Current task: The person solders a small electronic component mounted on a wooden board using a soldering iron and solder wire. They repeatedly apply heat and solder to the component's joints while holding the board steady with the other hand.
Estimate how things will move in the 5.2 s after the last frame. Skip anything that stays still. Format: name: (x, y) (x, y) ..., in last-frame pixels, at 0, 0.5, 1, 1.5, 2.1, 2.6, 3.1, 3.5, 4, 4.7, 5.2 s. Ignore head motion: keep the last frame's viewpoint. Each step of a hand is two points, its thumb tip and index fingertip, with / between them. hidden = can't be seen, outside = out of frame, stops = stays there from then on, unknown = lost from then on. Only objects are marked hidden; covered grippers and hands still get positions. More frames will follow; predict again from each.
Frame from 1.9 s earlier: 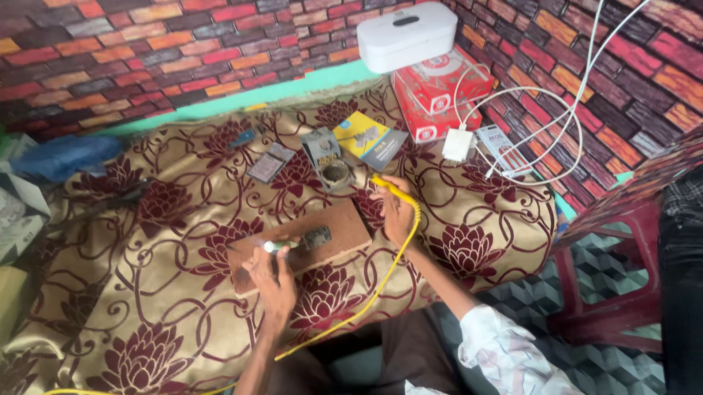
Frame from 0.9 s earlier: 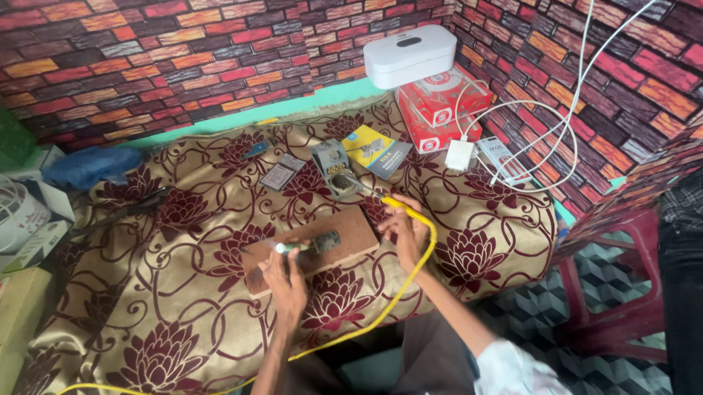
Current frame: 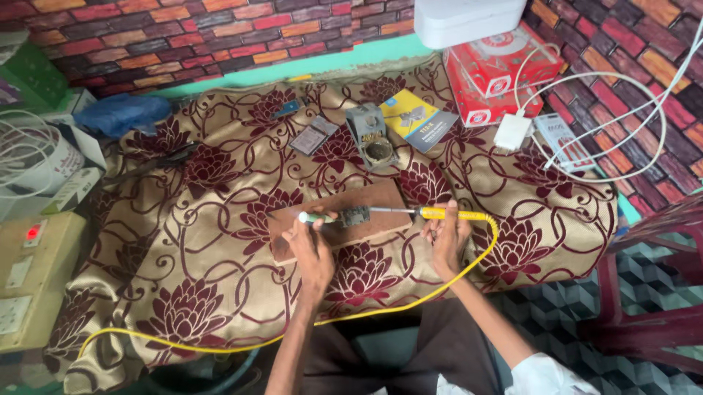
yellow soldering iron: (431, 213) (431, 216) (430, 217) (409, 207) (424, 192) (418, 159) (415, 163) (433, 208) (415, 214) (418, 219) (407, 227)
right hand: (454, 196)/(434, 204) (454, 195)/(434, 205) (449, 199)/(435, 210) (421, 195)/(419, 204) (434, 186)/(431, 188) (428, 150)/(423, 144) (420, 151)/(414, 152) (460, 191)/(441, 202) (435, 200)/(422, 206) (438, 201)/(425, 209) (419, 215)/(411, 218)

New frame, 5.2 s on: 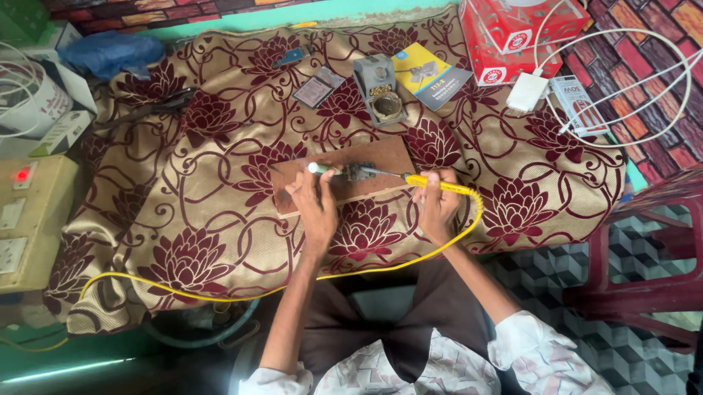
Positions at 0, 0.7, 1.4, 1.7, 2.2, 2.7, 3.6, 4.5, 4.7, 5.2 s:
yellow soldering iron: (416, 181) (410, 156) (389, 131) (387, 134) (456, 114) (431, 119) (430, 168) (413, 158) (403, 151) (392, 144)
green screwdriver with white cap: (323, 169) (322, 169) (331, 175) (327, 175) (327, 174) (328, 173) (333, 173) (334, 175) (330, 174) (308, 190)
left hand: (326, 169)/(335, 165) (326, 170)/(331, 170) (334, 181)/(341, 175) (332, 179)/(337, 172) (330, 176)/(336, 169) (332, 174)/(339, 173) (336, 180)/(341, 175) (336, 179)/(341, 176) (332, 180)/(339, 174) (314, 185)/(322, 178)
right hand: (431, 169)/(421, 172) (421, 139)/(423, 158) (384, 114)/(400, 124) (379, 127)/(390, 127) (478, 108)/(463, 109) (433, 113)/(430, 105) (450, 158)/(436, 164) (424, 146)/(422, 157) (408, 137)/(417, 147) (387, 130)/(399, 138)

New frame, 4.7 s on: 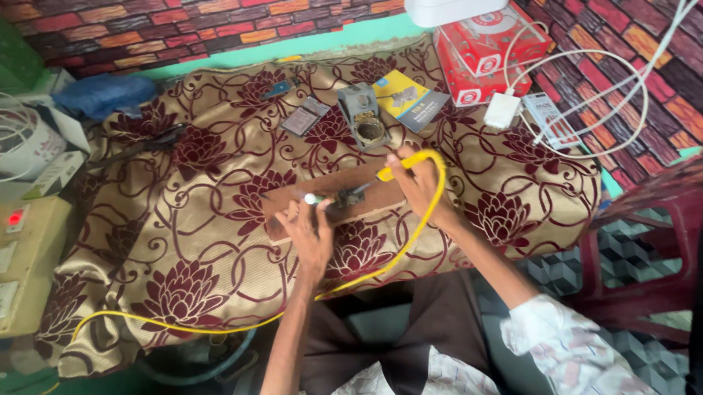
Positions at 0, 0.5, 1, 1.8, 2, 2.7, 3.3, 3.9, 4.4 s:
yellow soldering iron: (387, 173) (375, 168) (370, 161) (377, 156) (374, 165) (377, 167) (425, 156) (420, 145) (400, 141)
green screwdriver with white cap: (319, 200) (296, 218) outside (489, 303) (447, 295) (318, 196) (335, 208) (320, 206) (317, 209)
left hand: (321, 205)/(327, 199) (302, 213)/(309, 205) outside outside/(698, 372) (443, 296)/(456, 286) (322, 204)/(322, 198) (331, 216)/(334, 209) (320, 219)/(322, 207) (316, 217)/(325, 208)
right hand: (390, 160)/(399, 169) (368, 156)/(380, 162) (363, 158)/(369, 156) (364, 155)/(374, 160) (365, 158)/(375, 164) (372, 156)/(384, 165) (438, 156)/(430, 156) (429, 144)/(425, 135) (406, 144)/(403, 133)

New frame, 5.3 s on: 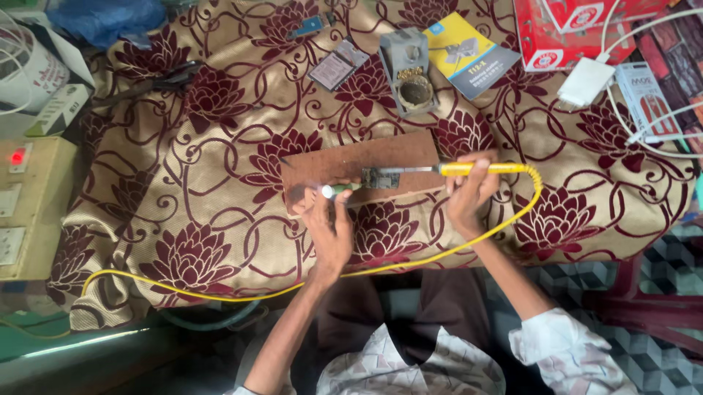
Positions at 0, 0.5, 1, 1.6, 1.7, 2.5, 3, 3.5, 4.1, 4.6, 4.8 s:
yellow soldering iron: (453, 169) (448, 173) (464, 178) (470, 183) (468, 182) (471, 180) (470, 176) stops
green screwdriver with white cap: (338, 189) (338, 188) (348, 197) (342, 191) (341, 192) (356, 196) (340, 190) (333, 186) (324, 187) (327, 187) (321, 189)
left hand: (341, 193)/(347, 188) (342, 193)/(348, 185) (347, 196)/(355, 183) (344, 198)/(345, 187) (343, 197)/(346, 189) (355, 201)/(360, 189) (340, 199)/(346, 190) (333, 192)/(341, 178) (321, 191)/(328, 177) (329, 187)/(334, 180) (327, 189)/(331, 180)
right hand: (484, 161)/(463, 162) (477, 163)/(458, 166) (500, 167)/(475, 170) (505, 173)/(484, 179) (503, 173)/(482, 179) (510, 174)/(486, 176) (507, 170)/(483, 172) (495, 166)/(474, 169) (495, 166)/(475, 172) (495, 168)/(474, 172) (500, 170)/(478, 174)

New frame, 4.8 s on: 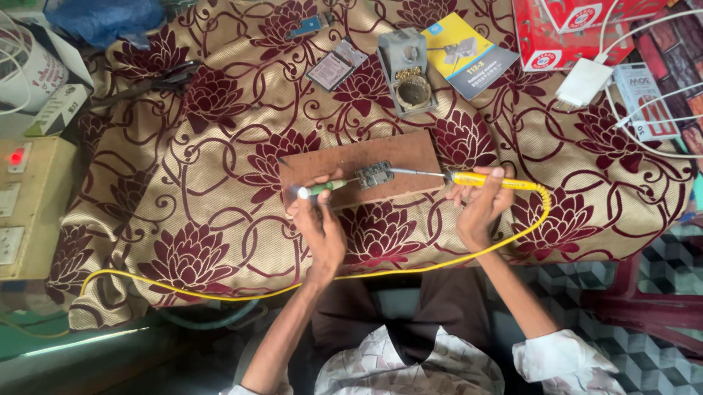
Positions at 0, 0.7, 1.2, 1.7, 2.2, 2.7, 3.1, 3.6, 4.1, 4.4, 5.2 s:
yellow soldering iron: (464, 178) (467, 179) (461, 177) (462, 178) (457, 178) (466, 179) (468, 182) (465, 183) (431, 173) (432, 179) (476, 115)
green screwdriver with white cap: (319, 189) (331, 190) (336, 189) (348, 188) stops
left hand: (325, 189)/(328, 180) (335, 191)/(337, 181) (339, 191)/(343, 181) (346, 195)/(355, 186) (342, 193)/(351, 183) (343, 196)/(353, 182) (342, 193)/(352, 181) (343, 196)/(354, 183) stops
right hand: (498, 170)/(476, 174) (504, 169)/(480, 173) (494, 167)/(474, 172) (498, 169)/(477, 173) (489, 166)/(470, 172) (502, 171)/(478, 175) (503, 169)/(481, 176) (496, 167)/(478, 178) (441, 156)/(449, 174) (438, 169)/(446, 182) (478, 121)/(480, 109)

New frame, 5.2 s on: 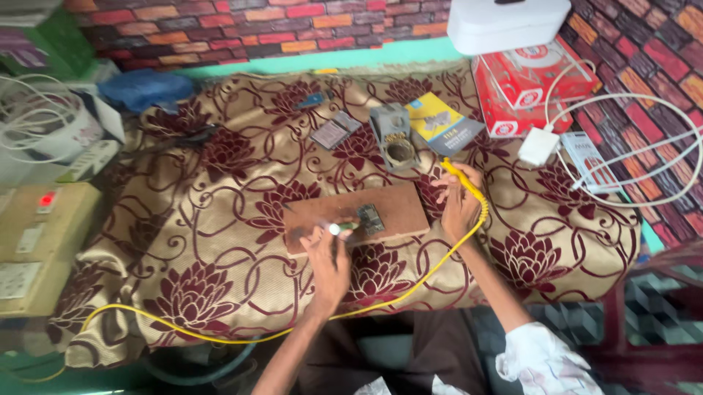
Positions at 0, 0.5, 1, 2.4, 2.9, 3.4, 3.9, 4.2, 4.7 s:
yellow soldering iron: (450, 168) (443, 170) (437, 171) (440, 235) (436, 238) (411, 225) (401, 220) (396, 220) (406, 217)
right hand: (453, 173)/(453, 164) (445, 168)/(442, 157) (437, 169)/(434, 158) (468, 224)/(444, 227) (456, 228)/(439, 234) (421, 211)/(422, 224) (407, 204)/(409, 217) (399, 205)/(402, 218) (411, 200)/(417, 219)

